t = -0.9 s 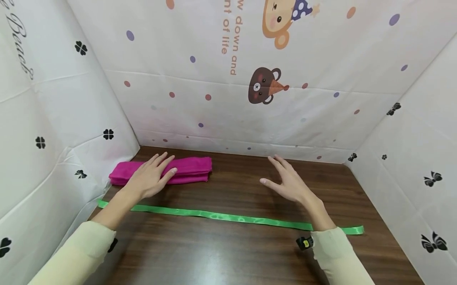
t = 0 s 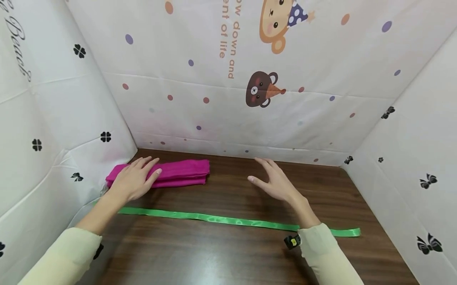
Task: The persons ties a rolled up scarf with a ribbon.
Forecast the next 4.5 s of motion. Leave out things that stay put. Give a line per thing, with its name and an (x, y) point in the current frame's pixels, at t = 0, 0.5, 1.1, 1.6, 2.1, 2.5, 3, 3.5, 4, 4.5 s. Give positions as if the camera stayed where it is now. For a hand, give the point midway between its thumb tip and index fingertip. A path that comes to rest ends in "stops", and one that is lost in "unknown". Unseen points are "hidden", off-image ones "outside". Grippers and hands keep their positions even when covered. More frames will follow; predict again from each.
left hand: (158, 167) (150, 164) (144, 163) (139, 164) (135, 167) (132, 169) (131, 170) (127, 170) (120, 170) (116, 176)
right hand: (254, 169) (248, 168) (242, 166) (239, 167) (235, 168) (232, 169) (230, 170) (226, 172) (220, 171) (213, 173)

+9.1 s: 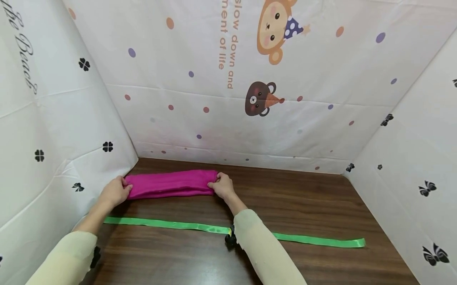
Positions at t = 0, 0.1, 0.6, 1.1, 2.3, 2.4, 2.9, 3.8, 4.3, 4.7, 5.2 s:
rolled magenta scarf: (170, 184) (170, 184) (169, 184) (169, 184) (171, 188) (172, 189) (180, 188) (192, 187) (198, 187) (204, 189) (209, 191)
left hand: (125, 186) (125, 186) (123, 185) (125, 188) (129, 187) (129, 187) (137, 185) (152, 186) (160, 189) (167, 191) (173, 196)
right hand: (212, 184) (212, 184) (209, 183) (206, 182) (216, 182) (216, 181) (225, 176) (237, 172) (244, 171) (249, 169) (252, 166)

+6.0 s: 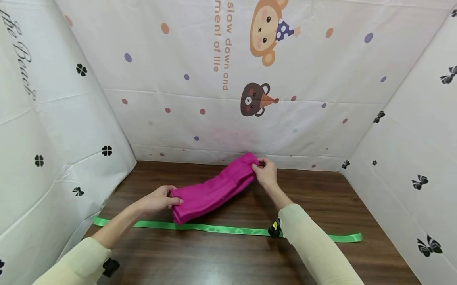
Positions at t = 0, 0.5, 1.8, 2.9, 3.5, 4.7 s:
rolled magenta scarf: (216, 192) (219, 195) (226, 202) (231, 206) (233, 211) (238, 217)
left hand: (182, 201) (188, 202) (198, 214) (206, 222) (211, 231) (220, 244)

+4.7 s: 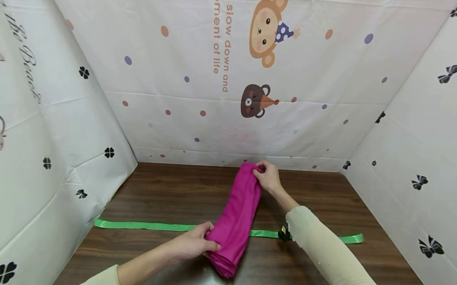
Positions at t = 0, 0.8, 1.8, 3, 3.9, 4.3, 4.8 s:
left hand: (220, 246) (226, 250) (227, 255) (231, 258) (230, 263) stops
right hand: (256, 170) (253, 172) (254, 175) (251, 174) (247, 178) (247, 180) (248, 181)

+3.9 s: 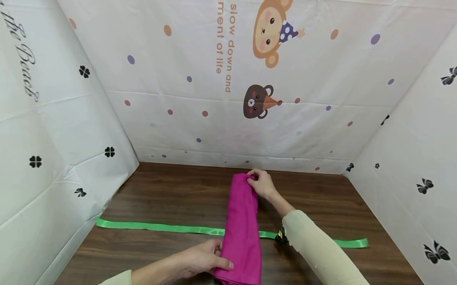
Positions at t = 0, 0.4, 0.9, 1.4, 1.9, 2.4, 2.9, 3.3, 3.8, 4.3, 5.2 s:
right hand: (249, 179) (249, 181) (250, 183) (251, 186) stops

